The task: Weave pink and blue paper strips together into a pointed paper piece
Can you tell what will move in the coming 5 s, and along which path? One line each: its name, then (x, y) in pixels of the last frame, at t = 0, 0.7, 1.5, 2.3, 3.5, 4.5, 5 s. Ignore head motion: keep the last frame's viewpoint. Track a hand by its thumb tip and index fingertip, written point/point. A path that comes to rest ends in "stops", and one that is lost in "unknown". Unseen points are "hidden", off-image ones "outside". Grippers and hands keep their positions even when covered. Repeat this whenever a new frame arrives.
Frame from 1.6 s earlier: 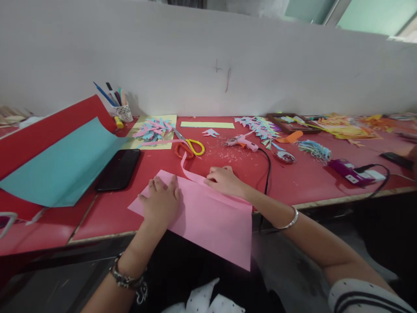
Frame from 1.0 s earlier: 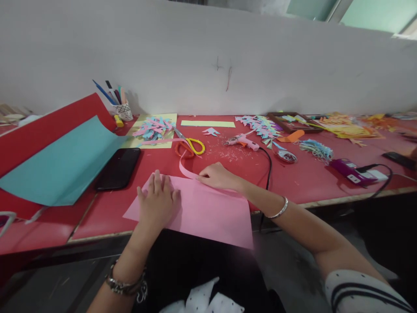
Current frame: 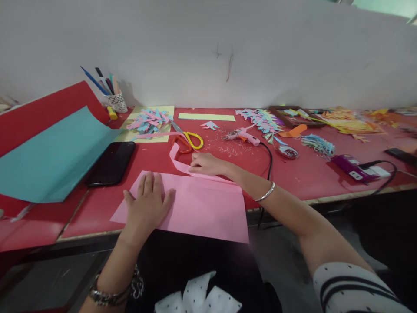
pink paper sheet: (188, 204) (171, 199) (172, 197) (173, 198) (169, 201) (167, 202) (166, 193)
pink paper strip: (186, 170) (180, 169) (181, 168) (194, 167) (199, 157) (202, 147) (173, 90)
left hand: (168, 189)/(158, 175) (189, 194)/(186, 180) (194, 193)/(185, 175) (196, 194)/(191, 175) (193, 193)/(189, 176) (192, 211)/(188, 184) (164, 217)/(188, 208)
right hand: (189, 170)/(197, 174) (187, 170)/(197, 175) (186, 169)/(193, 173) (198, 171)/(204, 176) (207, 171)/(216, 172) (227, 160)/(234, 168) (193, 96)/(192, 101)

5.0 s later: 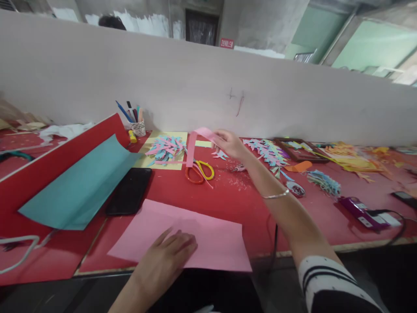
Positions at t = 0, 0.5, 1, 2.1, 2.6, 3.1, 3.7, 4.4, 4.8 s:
pink paper sheet: (184, 233) (199, 238) (196, 233) (148, 185) (138, 181) (128, 178) (112, 184) stops
pink paper strip: (195, 134) (203, 142) (196, 158) stops
light blue paper sheet: (85, 186) (85, 186) (85, 186) (85, 182) (109, 166) (138, 145) (195, 202) (193, 201) (191, 205)
left hand: (177, 256)/(201, 246) (172, 248)/(194, 241) (173, 238)/(190, 232) (88, 200)/(91, 204) unknown
right hand: (212, 138)/(210, 142) (207, 149)/(201, 145) (205, 198)/(205, 203) (168, 187)/(166, 187) unknown

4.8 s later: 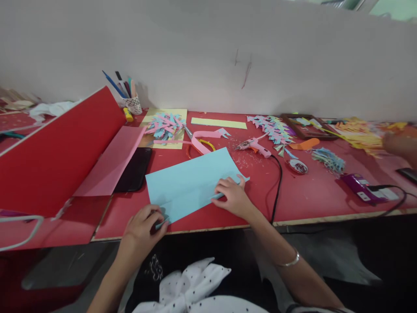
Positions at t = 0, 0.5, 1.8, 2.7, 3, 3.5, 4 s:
light blue paper sheet: (192, 183) (196, 184) (221, 203) (225, 210) (220, 219) (209, 225) (211, 226)
left hand: (164, 219)/(161, 225) (161, 221)/(163, 221) (199, 198)/(205, 178) (189, 170)/(189, 168) (194, 183)/(186, 188) (183, 189)/(177, 198) (189, 191)/(190, 188)
right hand: (211, 199)/(216, 198) (249, 179)/(249, 182) (245, 155)/(245, 148) (204, 179)/(199, 182) (197, 188)/(195, 185) (235, 185)/(238, 189) (213, 195)/(210, 184)

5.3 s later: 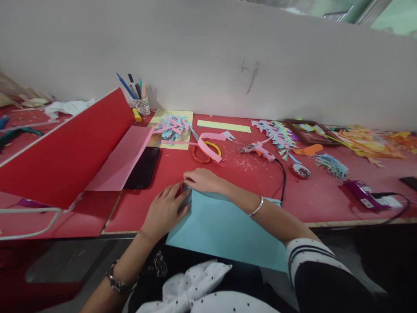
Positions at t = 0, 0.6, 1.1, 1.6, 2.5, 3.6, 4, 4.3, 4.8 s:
light blue paper strip: hidden hidden hidden hidden hidden (193, 178) (198, 174) (202, 181) (209, 176)
right hand: (185, 182)/(187, 184) (184, 184)/(186, 182) (185, 184)/(187, 183) (185, 179)/(189, 184) (186, 179)/(192, 183) (195, 184)/(200, 186) (198, 180)/(203, 181) (205, 185)/(209, 188) (209, 178)/(213, 183)

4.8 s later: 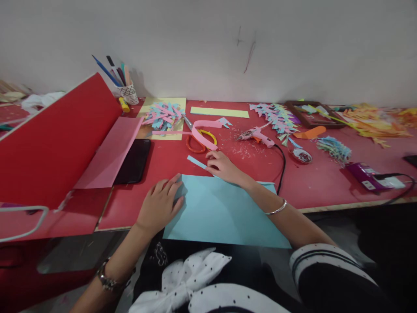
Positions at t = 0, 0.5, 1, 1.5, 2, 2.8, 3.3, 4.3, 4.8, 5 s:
light blue paper sheet: (223, 211) (223, 211) (221, 210) (218, 208) (214, 209) (210, 209) (209, 208) (205, 209) stops
light blue paper strip: (204, 166) (211, 175) (213, 172) (214, 168) (214, 171) (216, 164) (214, 159) (217, 155) (233, 154) (237, 131)
left hand: (180, 196)/(180, 184) (178, 198)/(179, 187) (175, 197)/(176, 187) (173, 198)/(173, 187) (169, 198)/(169, 187) (165, 199)/(165, 187) (165, 199)/(164, 187) (161, 202)/(160, 189) stops
right hand: (204, 169)/(209, 173) (213, 177)/(217, 181) (216, 176)/(220, 179) (218, 172)/(220, 176) (222, 175)/(224, 177) (230, 174)/(233, 176) (232, 171)/(237, 172) (244, 169)/(247, 172) (268, 161)/(266, 169) (268, 135)/(261, 148)

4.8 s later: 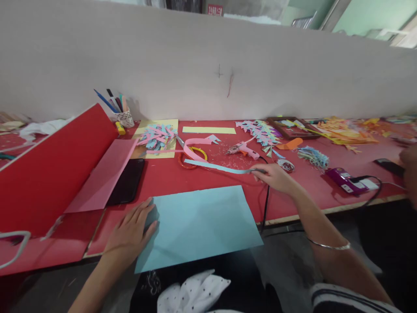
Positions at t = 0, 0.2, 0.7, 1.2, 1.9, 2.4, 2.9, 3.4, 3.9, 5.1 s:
light blue paper sheet: (197, 226) (197, 226) (198, 226) (198, 226) (200, 224) (198, 167) (194, 189) stops
light blue paper strip: (220, 168) (219, 148) (187, 92) (186, 152) (180, 159) stops
left hand: (153, 220)/(152, 208) (152, 219)/(153, 206) (152, 219)/(153, 206) (154, 220)/(153, 207) (156, 210)/(156, 191) (212, 223)/(213, 196) (176, 218)/(189, 210) (176, 220)/(181, 218) (175, 209)/(166, 220) (163, 214)/(178, 205)
right hand: (251, 172)/(251, 180) (246, 149)/(243, 160) (189, 81)/(178, 76) (194, 155)/(195, 160) (205, 209)/(202, 198) (216, 178)/(217, 174) (221, 205)/(230, 195) (199, 213)/(202, 218) (196, 208)/(201, 208) (195, 210)/(200, 207)

